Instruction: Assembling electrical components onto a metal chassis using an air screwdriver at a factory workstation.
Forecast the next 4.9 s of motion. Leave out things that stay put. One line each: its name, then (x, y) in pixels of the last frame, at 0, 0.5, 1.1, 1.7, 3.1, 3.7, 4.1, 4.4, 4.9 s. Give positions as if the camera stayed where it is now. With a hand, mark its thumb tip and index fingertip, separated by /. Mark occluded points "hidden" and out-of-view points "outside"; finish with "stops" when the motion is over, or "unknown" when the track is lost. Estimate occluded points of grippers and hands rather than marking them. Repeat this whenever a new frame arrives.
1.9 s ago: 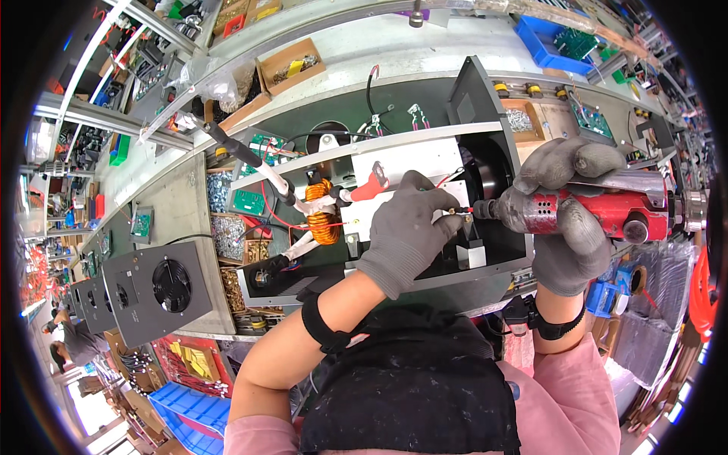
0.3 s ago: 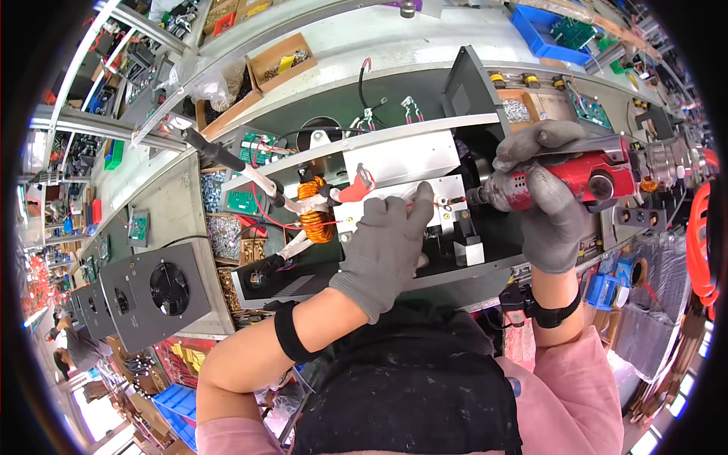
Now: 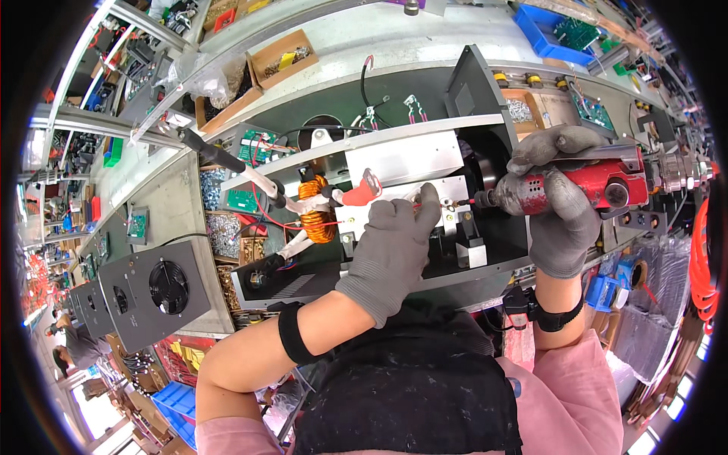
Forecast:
red air screwdriver: (578, 188) (556, 181) (560, 183) (549, 193) (549, 190) (573, 190) (564, 181) (594, 203) (639, 251)
left hand: (420, 257)/(431, 190) (421, 241)/(426, 186) (419, 234)/(426, 185) (424, 231)/(432, 175) (419, 237)/(435, 183) (427, 233)/(423, 200) (429, 204)/(432, 194) (446, 206)/(447, 186) (463, 217)/(445, 202)
right hand: (556, 183)/(561, 134) (506, 181)/(517, 138) (513, 182)/(523, 137) (495, 191)/(506, 155) (496, 188)/(513, 145) (534, 186)/(547, 139) (523, 176)/(536, 134) (559, 194)/(572, 143) (636, 265)/(662, 189)

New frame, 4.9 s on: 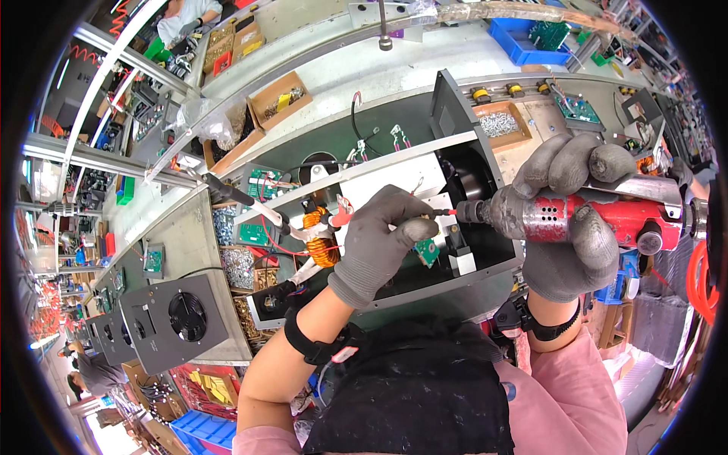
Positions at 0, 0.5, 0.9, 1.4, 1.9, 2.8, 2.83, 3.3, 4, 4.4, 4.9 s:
red air screwdriver: (586, 222) (578, 231) (570, 237) (575, 210) (538, 189) (479, 177) (480, 177) (469, 183) stops
small green circuit board with red wire: (427, 251) (405, 268) (418, 269) (420, 260) hidden hidden hidden hidden hidden hidden hidden
left hand: (440, 227)/(428, 217) (422, 203)/(425, 228) (416, 200)/(437, 237) (417, 235)/(412, 220) (425, 233)/(419, 227) (423, 234)/(421, 230) (422, 235)/(421, 232) (430, 230)/(417, 235) stops
right hand: (586, 236)/(598, 159) (572, 245)/(590, 180) (564, 259)/(590, 187) (569, 217)/(580, 158) (503, 189)/(504, 149) (428, 199)/(429, 179) (424, 200)/(428, 178) stops

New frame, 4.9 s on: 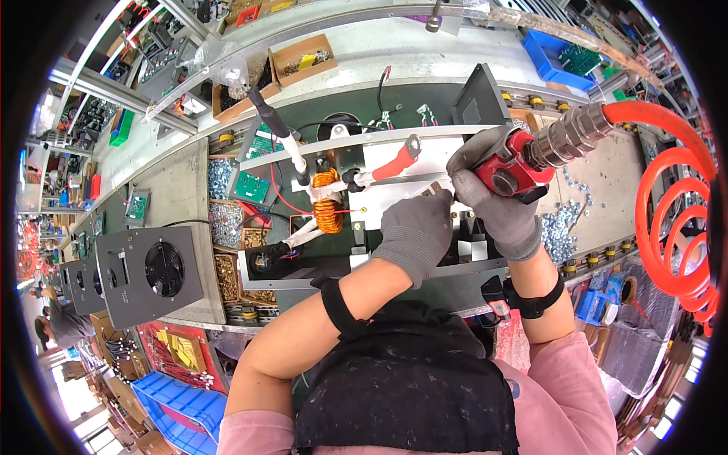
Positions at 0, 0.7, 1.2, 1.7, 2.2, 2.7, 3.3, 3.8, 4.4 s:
red air screwdriver: (510, 168) (524, 151) (559, 184) (516, 220) (459, 210) (467, 209) (562, 207) (582, 196) (558, 203)
left hand: (447, 215)/(432, 213) (447, 216)/(433, 214) (449, 246)/(439, 226) (417, 197)/(430, 184) (357, 246)/(370, 230) (334, 298)/(346, 285) (547, 158)/(533, 75) (526, 158)/(511, 78) (427, 216)/(441, 200)
right hand: (459, 177)/(468, 155) (459, 169)/(469, 153) (461, 160)/(476, 140) (458, 150)/(467, 133) (488, 129)/(484, 127) (499, 132)/(502, 124) (480, 145)/(487, 119) (458, 163)/(475, 129) (468, 161)/(481, 134)

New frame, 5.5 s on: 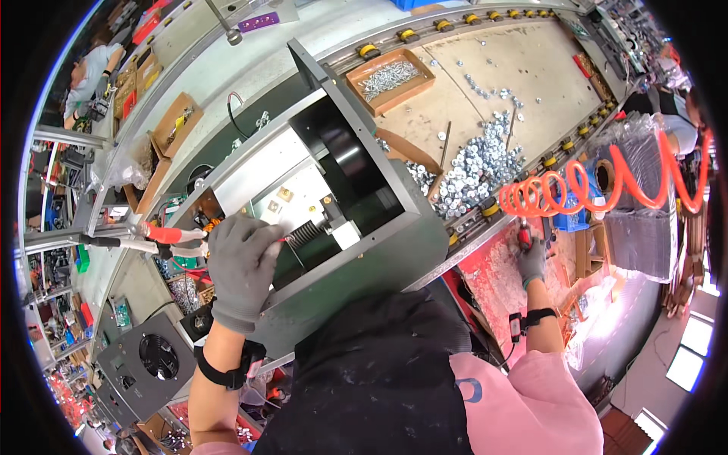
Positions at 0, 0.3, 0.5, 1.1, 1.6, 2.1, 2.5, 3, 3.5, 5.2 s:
red air screwdriver: (524, 235) (524, 243) (524, 248) (522, 267) (522, 267) (522, 267) (522, 267) (522, 267) (522, 267) (407, 125)
small green circuit board with red wire: (296, 255) hidden hidden hidden hidden hidden hidden (320, 246) (328, 243) hidden
thin dark metal rod: (445, 144) (445, 144) (445, 144) (416, 48) (276, 195) (227, 224) (195, 248) (209, 246) hidden hidden
left hand: (277, 247)/(279, 232) (275, 252)/(273, 239) (274, 263)/(271, 246) (279, 264)/(275, 245) (278, 264)/(273, 243) (284, 253)/(280, 241) (285, 244)/(280, 236) (308, 258)/(302, 250) (305, 249)/(302, 245) (303, 213)/(295, 209)
right hand: (512, 248)/(528, 236) (483, 218)/(488, 213) (456, 156)/(465, 156) (464, 49)/(453, 45) (300, 186)/(300, 187) (286, 247)/(320, 254) (257, 148)/(310, 190) (279, 212)/(327, 222) (419, 35)/(401, 71) (431, 114)/(411, 66)

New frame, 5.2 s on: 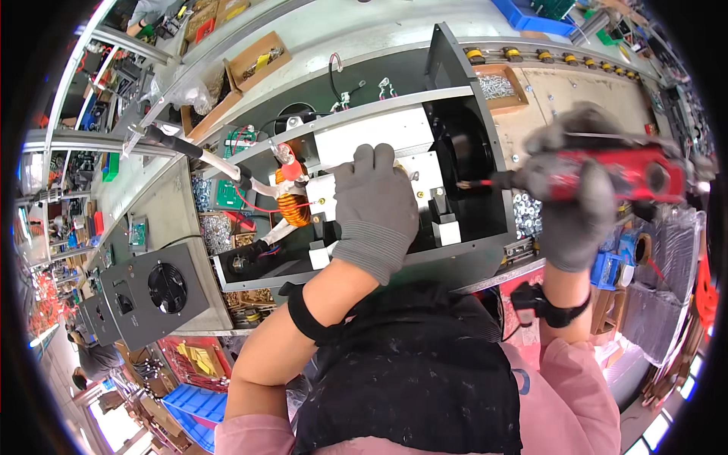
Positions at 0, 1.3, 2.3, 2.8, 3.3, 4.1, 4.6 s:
red air screwdriver: (591, 176) (485, 111) (498, 115) (473, 116) (480, 114) (483, 112) (486, 111)
left hand: (398, 192)/(389, 185) (445, 158)/(394, 68) (429, 245)/(411, 226) (439, 241)/(417, 214) stops
right hand: (593, 169)/(570, 110) (408, 157)/(418, 100) (419, 148)/(429, 99) (399, 158)/(400, 127) (401, 156)/(403, 124) (404, 155)/(406, 125) (405, 147)/(409, 130)

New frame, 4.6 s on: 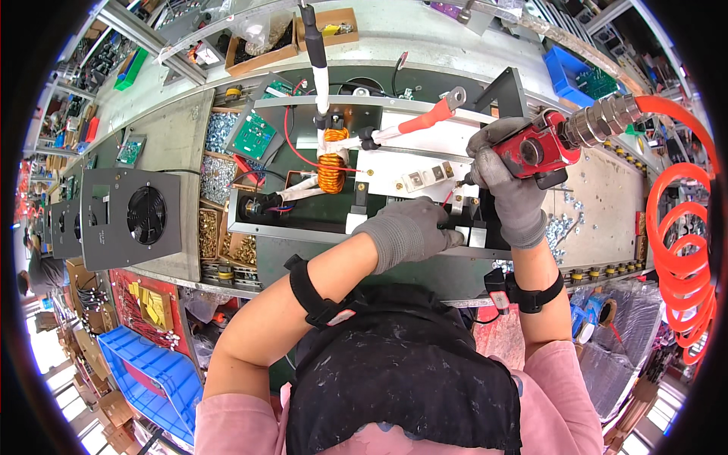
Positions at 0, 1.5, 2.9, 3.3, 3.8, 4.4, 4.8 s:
red air screwdriver: (532, 149) (537, 166) (598, 239) (566, 232) (586, 238) (587, 206) (550, 194)
small green circuit board with red wire: hidden hidden (420, 226) (418, 242) (427, 233) (425, 217) (440, 225)
left hand: (461, 240)/(444, 220) (459, 236)/(444, 215) (415, 225)/(421, 201) (414, 232)/(404, 225) (440, 212)/(403, 215) (415, 196)/(427, 203) (424, 198)/(424, 192)
right hand: (477, 150)/(487, 139) (482, 160)/(500, 140) (618, 247)/(617, 234) (590, 235)/(584, 232) (608, 243)/(602, 242) (569, 203)/(589, 167) (508, 181)/(531, 146)

